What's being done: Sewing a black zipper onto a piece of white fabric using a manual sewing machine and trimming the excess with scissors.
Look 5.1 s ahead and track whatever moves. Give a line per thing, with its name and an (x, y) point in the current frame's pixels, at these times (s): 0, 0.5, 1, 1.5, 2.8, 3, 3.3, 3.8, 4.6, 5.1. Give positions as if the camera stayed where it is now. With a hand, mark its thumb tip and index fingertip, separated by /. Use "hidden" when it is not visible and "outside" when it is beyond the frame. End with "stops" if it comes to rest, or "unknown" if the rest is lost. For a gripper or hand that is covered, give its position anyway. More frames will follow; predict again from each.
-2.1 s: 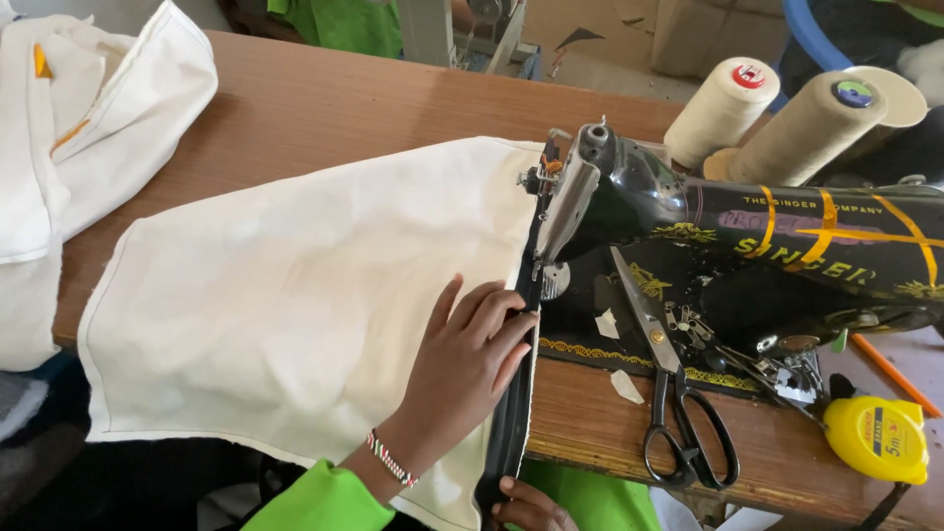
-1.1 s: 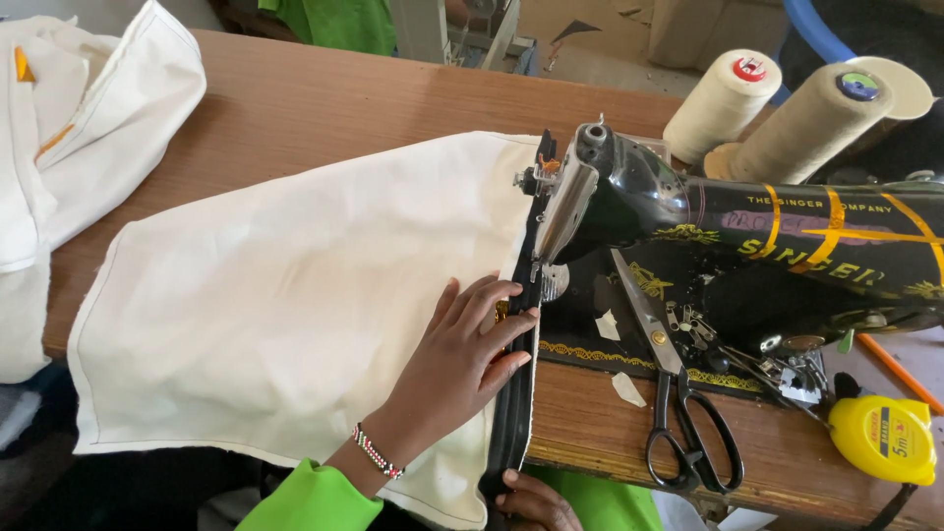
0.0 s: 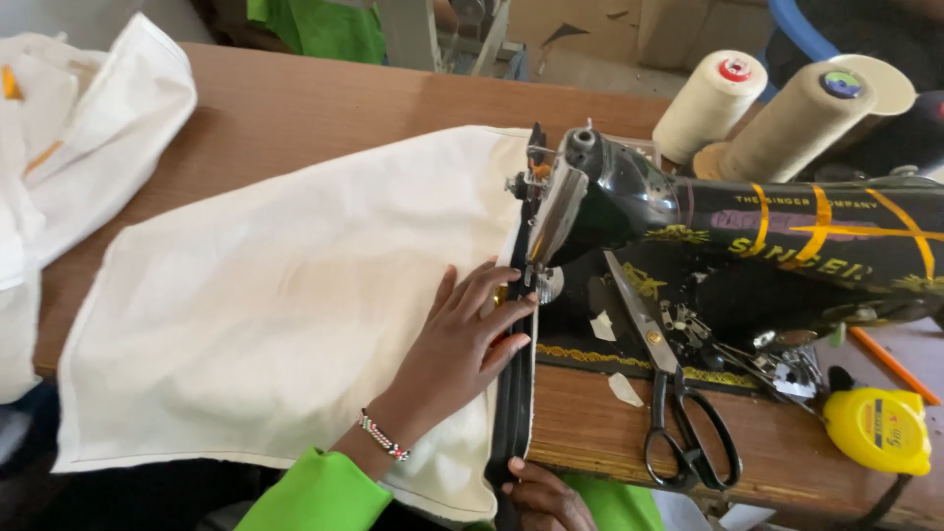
white fabric panel: (307, 313) (308, 311) (312, 307) (313, 307) (320, 293) (318, 293) (310, 284) (313, 275) (315, 270) (316, 264)
black zipper: (518, 351) (518, 347) (525, 342) (527, 338) (533, 324) (532, 323) (528, 312) (529, 304) (531, 299) (531, 296)
left hand: (522, 338)/(531, 310) (521, 331)/(532, 302) (528, 330)/(538, 300) (527, 345)/(533, 307) (526, 331)/(537, 302) (524, 326)/(536, 298) (522, 320)/(531, 300) (532, 326)/(532, 306) (537, 354)/(532, 318) (535, 340)/(531, 307)
right hand: (528, 510)/(514, 478) (514, 516)/(506, 528) (517, 506)/(521, 530) (534, 506)/(535, 506) (550, 491)/(529, 487) (546, 489)/(529, 479) (540, 481)/(527, 469) (541, 462)/(528, 457) (543, 444)/(533, 443) (543, 434)/(531, 428)

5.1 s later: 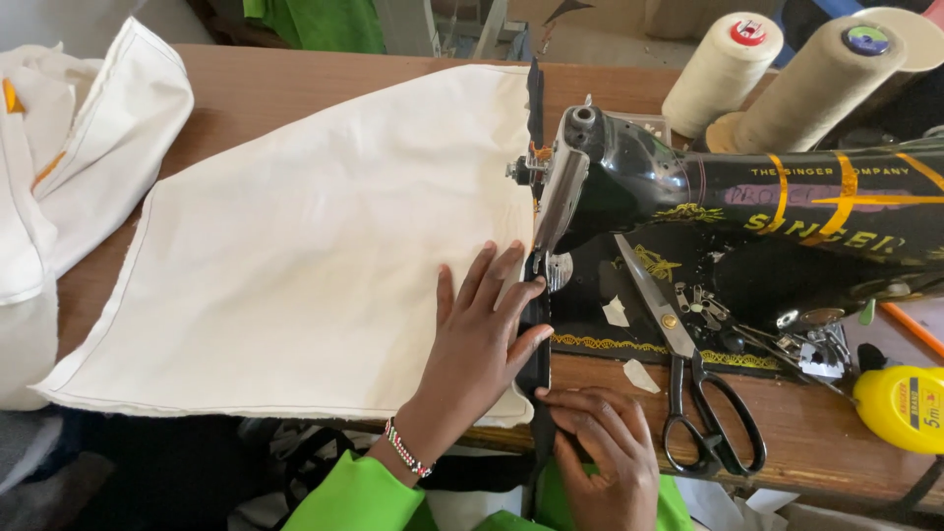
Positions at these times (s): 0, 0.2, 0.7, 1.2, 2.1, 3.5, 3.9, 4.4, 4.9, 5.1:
white fabric panel: (319, 255) (318, 250) (322, 244) (321, 245) (324, 229) (323, 215) stops
black zipper: (538, 277) (538, 274) (538, 269) (537, 268) (538, 261) (532, 259) (533, 259) (534, 257) (534, 265) (535, 267)
left hand: (545, 323)/(539, 289) (545, 320)/(539, 288) (541, 336)/(541, 302) (541, 331)/(541, 299) (539, 320)/(538, 314) (532, 313)/(537, 292) (533, 319)/(529, 313) (533, 333)/(538, 317) (529, 335)/(541, 301) (532, 339)/(544, 297)
right hand: (556, 417)/(543, 412) (557, 416)/(544, 407) (554, 409)/(542, 406) (558, 409)/(544, 400) (560, 383)/(546, 376) (545, 381)/(558, 384) (515, 405)/(536, 354) (549, 373)/(541, 348) (582, 368)/(552, 379) (583, 371)/(559, 388)

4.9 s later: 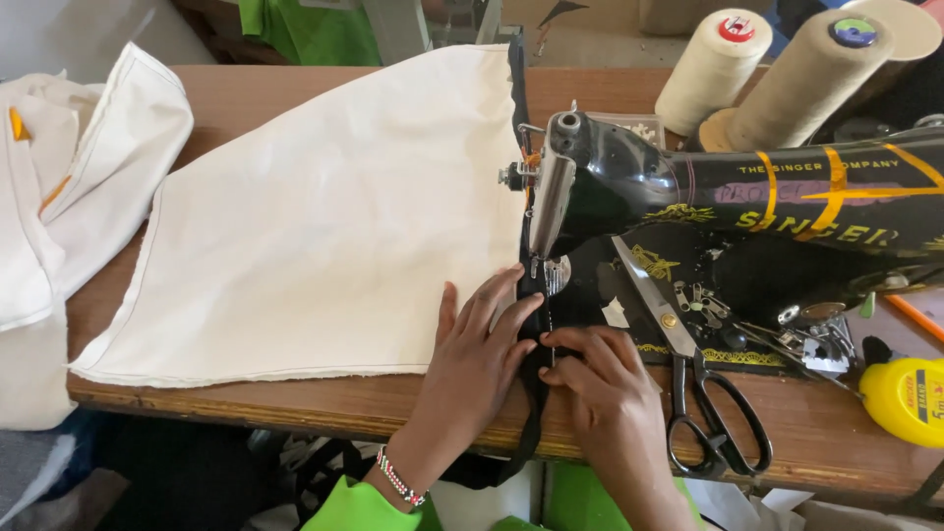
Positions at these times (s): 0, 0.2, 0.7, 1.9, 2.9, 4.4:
left hand: (529, 338)/(540, 304) (532, 343)/(542, 300) (534, 347)/(538, 304) (531, 345)/(538, 299) (536, 346)/(545, 303) (547, 363)/(545, 309)
right hand: (582, 369)/(553, 381) (583, 373)/(560, 390) (578, 365)/(542, 354) (571, 363)/(544, 350) (576, 365)/(544, 364) (567, 446)/(546, 416)

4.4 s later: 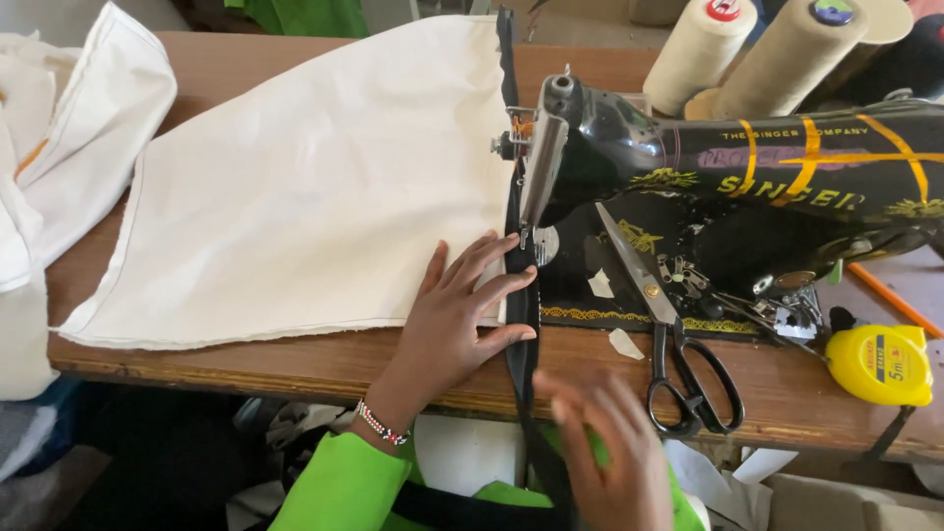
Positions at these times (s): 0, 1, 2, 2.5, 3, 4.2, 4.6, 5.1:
left hand: (533, 332)/(531, 280) (522, 328)/(516, 278) (521, 316)/(516, 269) (523, 317)/(519, 259) (520, 324)/(523, 296) (516, 324)/(505, 312) (514, 324)/(496, 322) (514, 322)/(515, 307)
right hand: (552, 406)/(532, 380) (554, 329)/(521, 311) (549, 323)/(522, 293) (558, 329)/(526, 301) (556, 328)/(530, 312) (561, 335)/(525, 310) (559, 330)/(535, 295) (561, 333)/(527, 318)

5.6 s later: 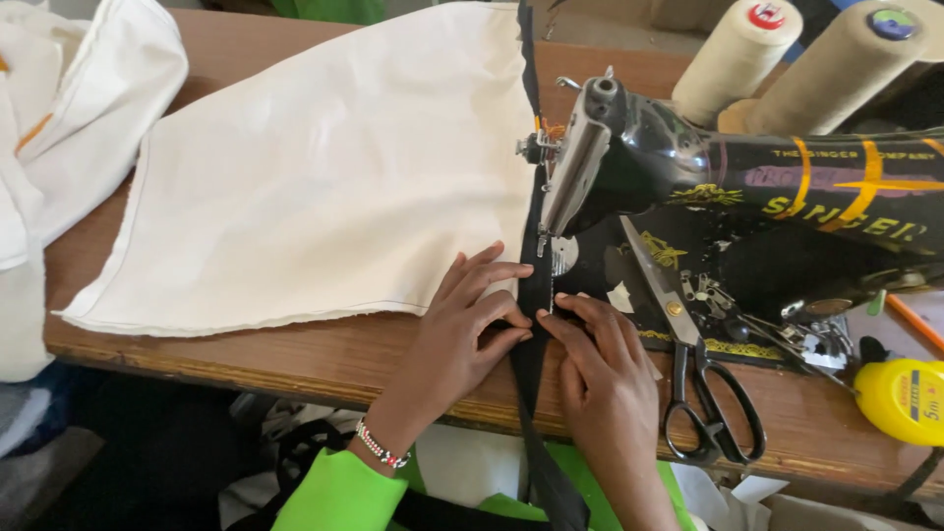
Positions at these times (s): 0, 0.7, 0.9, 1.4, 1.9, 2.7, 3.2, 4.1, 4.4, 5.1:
white fabric panel: (327, 180) (330, 180) (329, 177) (334, 174) (337, 170) (339, 169) (340, 166) (344, 162) (340, 161) (340, 152)
black zipper: (535, 218) (534, 221) (534, 219) (536, 215) (537, 211) (539, 210) (536, 208) (538, 204) (535, 200) (536, 193)
left hand: (529, 330)/(516, 331) (528, 330)/(527, 315) (532, 330)/(528, 315) (535, 333)/(532, 307) (544, 332)/(533, 306) (541, 328)/(543, 286) (540, 322)/(543, 279) (541, 319)/(526, 300) (537, 311)/(524, 292) (537, 294)/(534, 267)
right hand: (578, 344)/(544, 316) (578, 343)/(546, 314) (572, 341)/(545, 313) (574, 339)/(546, 302) (577, 326)/(551, 303) (578, 329)/(554, 296) (573, 328)/(551, 292) (572, 310)/(550, 290) (568, 308)/(547, 282) (565, 304)/(548, 265)

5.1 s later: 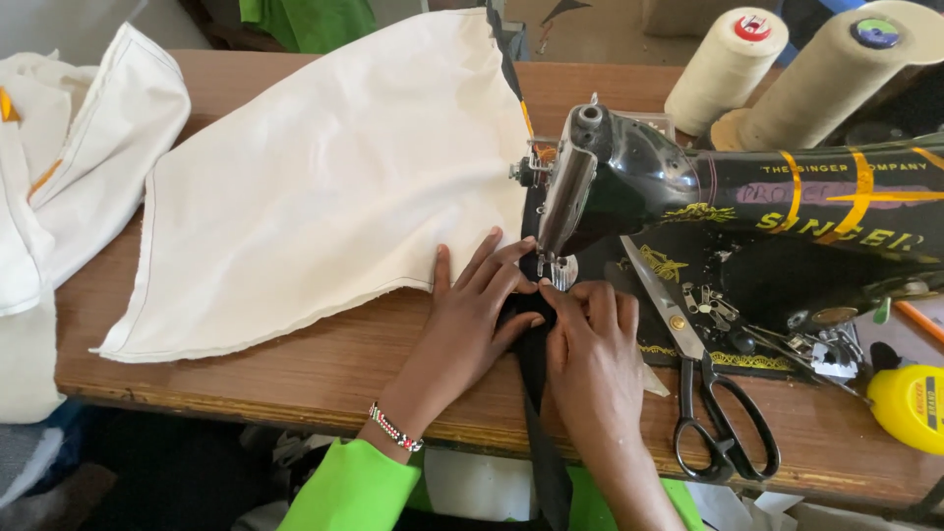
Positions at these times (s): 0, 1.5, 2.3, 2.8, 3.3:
left hand: (538, 316)/(533, 289) (550, 331)/(548, 293) (548, 324)/(549, 290) (545, 336)/(543, 305) (550, 350)/(552, 321)
right hand: (566, 325)/(547, 287) (892, 314)/(886, 318) (933, 328)/(908, 334) (913, 335)/outside (925, 322)/(876, 338)

